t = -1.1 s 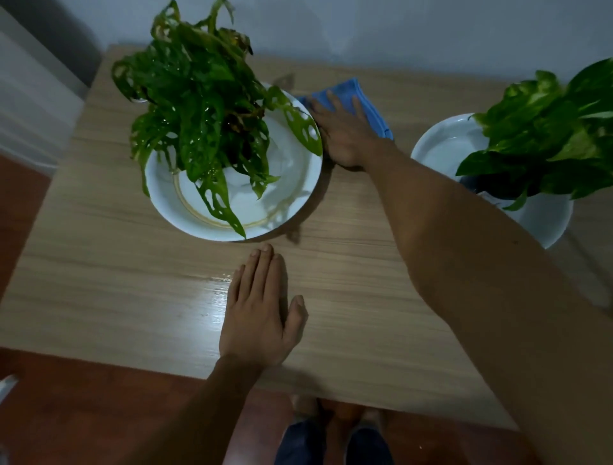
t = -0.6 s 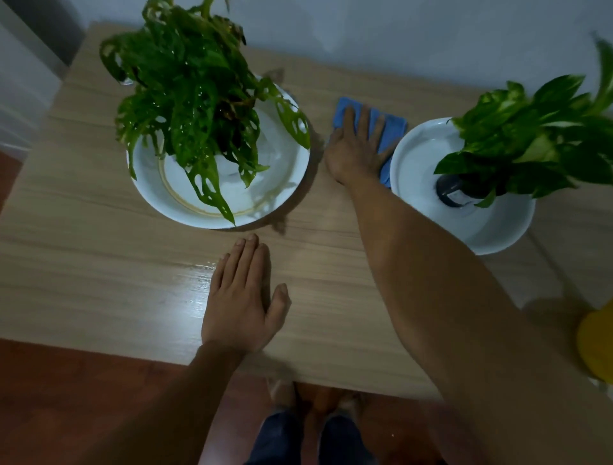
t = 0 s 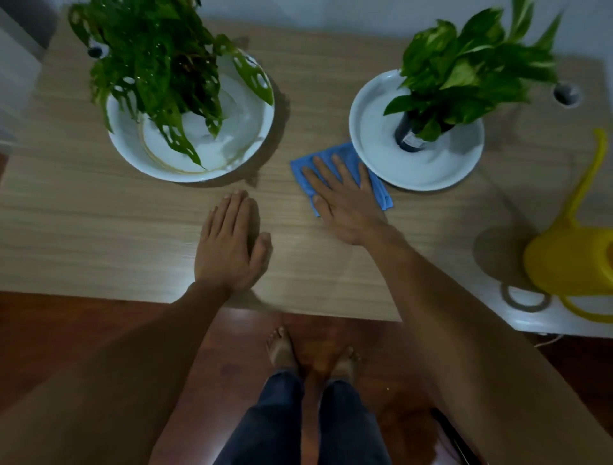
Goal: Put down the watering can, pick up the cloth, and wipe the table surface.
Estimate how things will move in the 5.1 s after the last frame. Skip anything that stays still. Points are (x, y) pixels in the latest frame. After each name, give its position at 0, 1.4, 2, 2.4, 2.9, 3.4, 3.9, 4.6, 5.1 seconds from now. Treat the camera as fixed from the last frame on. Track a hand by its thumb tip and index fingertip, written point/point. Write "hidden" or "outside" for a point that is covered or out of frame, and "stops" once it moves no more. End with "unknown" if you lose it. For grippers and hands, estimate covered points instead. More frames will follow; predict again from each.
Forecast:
blue cloth: (340, 179) (508, 144) (363, 238) (352, 223) (319, 218) (228, 243) (184, 220) (81, 220) (59, 238)
left hand: (262, 234)/(243, 198) (403, 252)/(384, 218) (274, 255)/(265, 220) (202, 246)/(183, 216) (214, 245)/(195, 217) (149, 232)/(133, 210) (74, 224)/(57, 202) (2, 243)/outside outside
right hand: (317, 195)/(311, 168) (483, 137)/(490, 118) (330, 240)/(347, 210) (324, 236)/(326, 204) (289, 236)/(285, 203) (205, 273)/(190, 240) (161, 238)/(152, 207) (57, 244)/(46, 215) (34, 273)/(28, 253)

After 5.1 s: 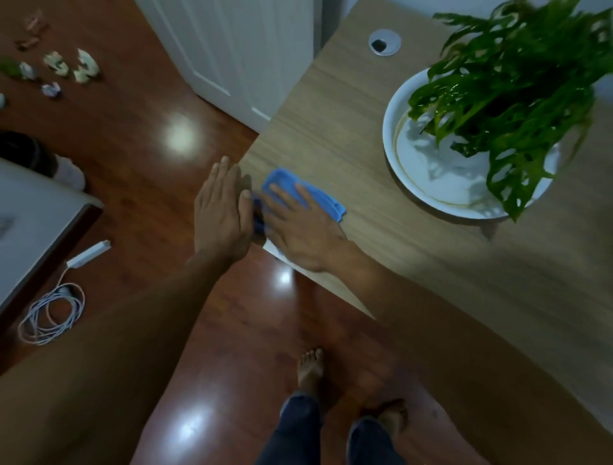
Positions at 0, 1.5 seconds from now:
blue cloth: (295, 205) outside
left hand: (242, 190)/(232, 165) outside
right hand: (269, 229)/(262, 205) outside

